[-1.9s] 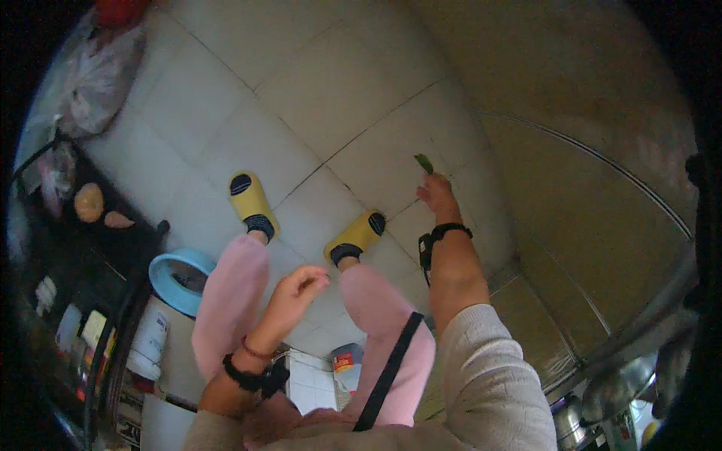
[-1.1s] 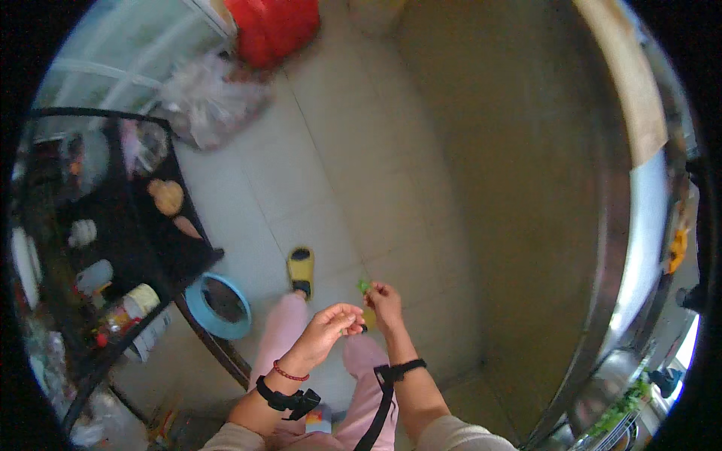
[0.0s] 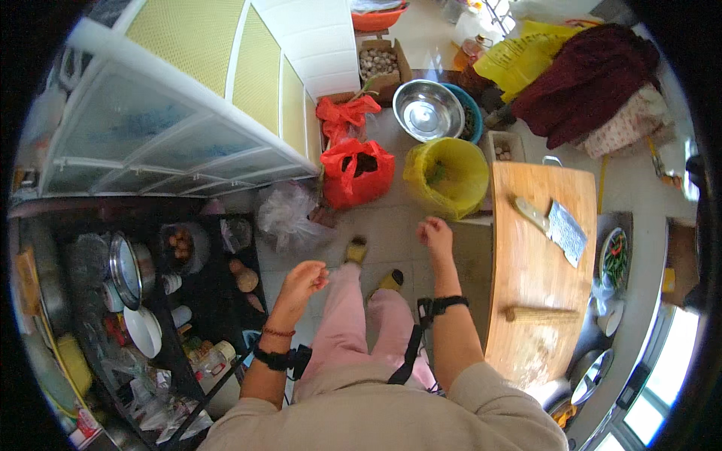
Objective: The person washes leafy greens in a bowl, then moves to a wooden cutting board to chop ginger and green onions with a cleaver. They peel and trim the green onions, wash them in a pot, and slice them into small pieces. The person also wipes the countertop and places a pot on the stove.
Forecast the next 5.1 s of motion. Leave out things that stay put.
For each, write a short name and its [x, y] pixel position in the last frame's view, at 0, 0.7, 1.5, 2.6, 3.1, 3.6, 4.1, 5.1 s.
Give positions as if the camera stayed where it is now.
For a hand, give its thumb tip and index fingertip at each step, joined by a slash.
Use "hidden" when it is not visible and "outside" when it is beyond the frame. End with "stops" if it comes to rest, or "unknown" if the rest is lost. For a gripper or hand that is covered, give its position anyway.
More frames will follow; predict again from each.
knob of ginger: hidden hidden hidden hidden [586, 292] [595, 330] [613, 291] [579, 146]
bundle of long tan sticks: [543, 315] [543, 315] [543, 315] [543, 315] [543, 315] [543, 315] [562, 320] [588, 351]
left hand: [315, 267]/[321, 265] [383, 134]/[386, 137] [407, 131]/[408, 135] [332, 152]/[331, 154] [437, 159]/[435, 160] [560, 227]/[559, 222] [621, 289]/[619, 277] [570, 168]/[587, 137]
right hand: [426, 223]/[425, 218] [399, 158]/[404, 169] [468, 184]/[464, 184] [587, 313]/[585, 310] [585, 296]/[597, 288] [601, 339]/[596, 322] [601, 313]/[588, 306] [537, 226]/[554, 247]

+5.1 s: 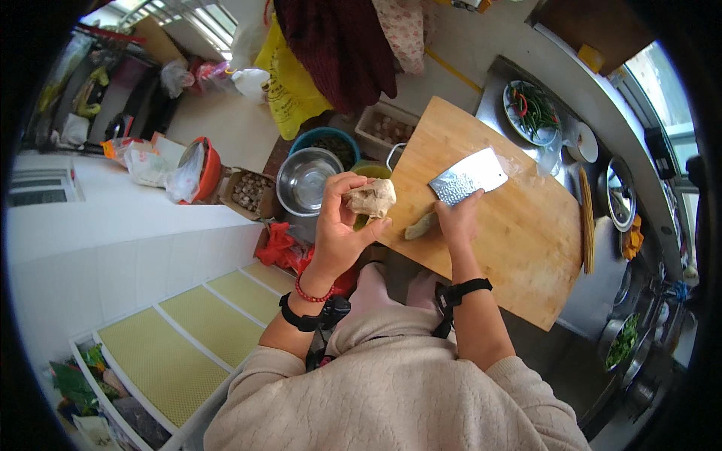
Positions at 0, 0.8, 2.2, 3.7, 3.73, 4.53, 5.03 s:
knob of ginger: [371, 198] [457, 212] hidden hidden hidden [494, 160] [492, 160]
cleaver with wooden handle: [460, 185] [538, 221] [477, 236] [474, 233] [472, 229] [508, 241] [486, 230]
yellow ginger slices: hidden hidden [464, 210] [464, 210] [464, 210] [495, 226] [459, 212]
left hand: [386, 222]/[366, 183] [459, 221]/[450, 211] [453, 233]/[459, 220] [455, 233]/[459, 221] [455, 233]/[459, 222] [493, 160]/[491, 152] [465, 216]/[472, 203]
right hand: [443, 202]/[474, 190] [519, 250]/[518, 254] [488, 276]/[493, 274] [487, 268]/[491, 271] [484, 263]/[489, 266] [521, 269]/[524, 257] [503, 251]/[502, 237]

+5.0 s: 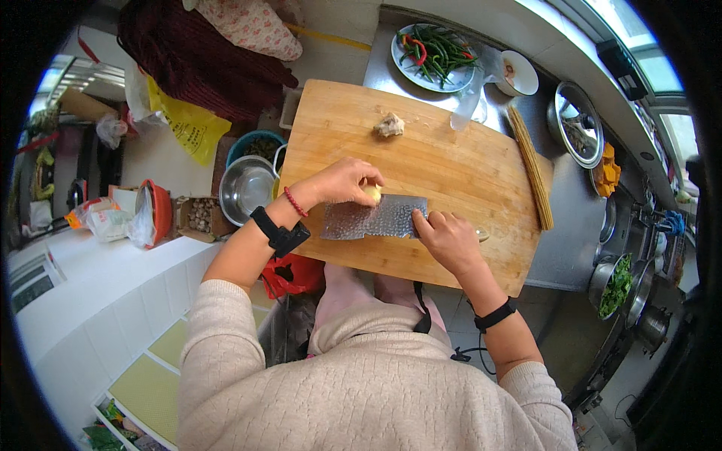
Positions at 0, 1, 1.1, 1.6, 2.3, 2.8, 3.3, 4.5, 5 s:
cleaver with wooden handle: [386, 218] [397, 202] [395, 200] [398, 201] [480, 165] [456, 186] stops
long green onion: hidden hidden hidden hidden hidden [262, 285] [262, 285] [325, 252] [337, 252]
left hand: [371, 201]/[378, 183] [370, 196]/[372, 188] [370, 195]/[373, 189] [368, 196]/[371, 189] [317, 264]/[312, 265] [311, 309]/[314, 311] [303, 296]/[305, 298] [270, 328]/[280, 328] [299, 262]/[301, 264]
right hand: [425, 229]/[419, 215] [431, 232]/[440, 233] [429, 227]/[437, 228] [428, 224]/[437, 223] [489, 202]/[499, 186] [337, 298]/[332, 291] [339, 283]/[337, 280] [261, 272]/[264, 275] [293, 249]/[298, 256]

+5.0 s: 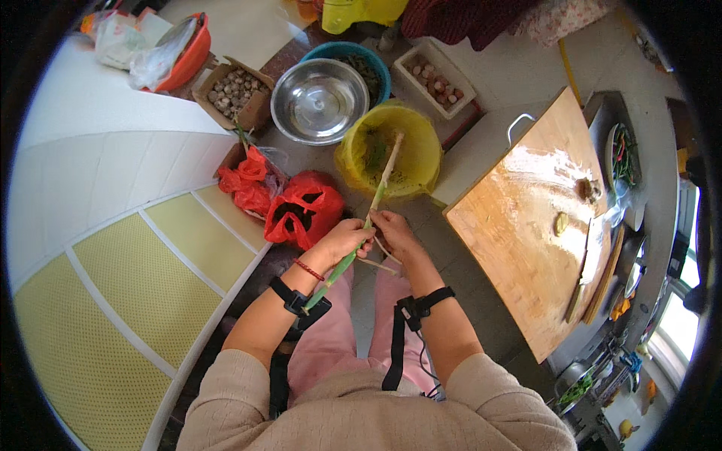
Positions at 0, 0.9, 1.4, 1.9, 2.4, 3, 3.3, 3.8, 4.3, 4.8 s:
long green onion: [365, 225] [374, 232] [380, 263] [394, 247] [398, 226] [407, 212] [408, 217] [371, 227] [362, 232] [323, 237]
empty stainless steel basin: [319, 101] [319, 101] [331, 108] [337, 62] [273, 39] [174, 39] [167, 51] stops
left hand: [374, 230]/[373, 233] [365, 232]/[366, 237] [356, 240]/[361, 240] [365, 236]/[369, 230] [370, 232]/[374, 231] [385, 229]/[382, 223] [387, 224]/[387, 221] [356, 218]/[355, 206] [368, 210]/[368, 199] [323, 220]/[329, 208]
right hand: [371, 209]/[368, 220] [377, 170]/[388, 168] [335, 139]/[334, 147] [324, 114]/[312, 112] [289, 73]/[288, 75] [178, 38]/[178, 41] [192, 66]/[191, 68] [381, 190]/[396, 192] [385, 188]/[387, 195] [439, 152]/[432, 156]

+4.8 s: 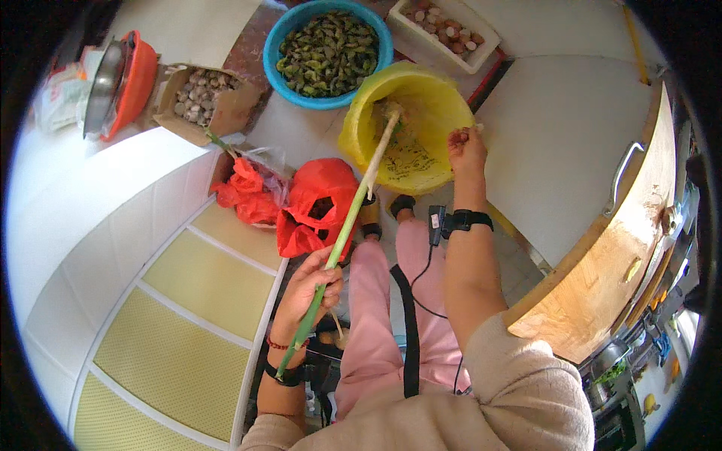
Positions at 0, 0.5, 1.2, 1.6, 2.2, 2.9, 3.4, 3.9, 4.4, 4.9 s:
long green onion: [344, 235] [366, 226] [369, 224] [395, 214] [389, 216] [381, 235] [332, 276] [343, 287] [345, 252] [380, 254]
left hand: [335, 269]/[341, 245] [361, 261]/[365, 240] [362, 246]/[372, 229] [397, 215]/[401, 223] [391, 205]/[399, 213] [364, 238]/[381, 249] [281, 328]/[299, 338] [275, 358]/[293, 365] [310, 307]/[324, 319] [379, 273]/[387, 261]
right hand: [470, 126]/[463, 133] [411, 150]/[413, 160] [401, 152]/[397, 166] [393, 174]/[393, 185] [416, 169]/[411, 179] [451, 150]/[449, 157] [500, 161]/[489, 159] [511, 152]/[497, 148] [447, 133]/[442, 138] [397, 161]/[392, 167]

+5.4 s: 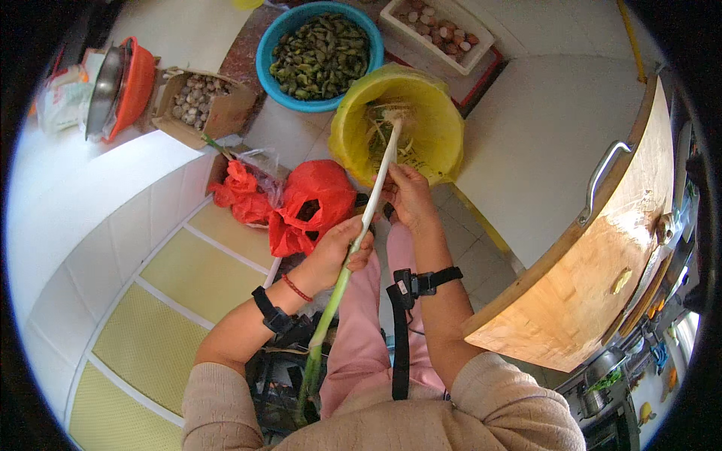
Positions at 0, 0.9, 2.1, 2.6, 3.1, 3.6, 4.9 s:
long green onion: [353, 250] [299, 213] [269, 222] [307, 204] [100, 365] [110, 377] outside
left hand: [360, 219]/[378, 218] [299, 226]/[301, 206] [370, 228]/[362, 217] [339, 214]/[327, 169] [48, 356]/[59, 343] unknown
right hand: [394, 163]/[387, 165] [415, 152]/[423, 138] [383, 202]/[385, 220] [379, 188]/[357, 206] [423, 140]/[432, 140] [269, 288]/[262, 240] unknown

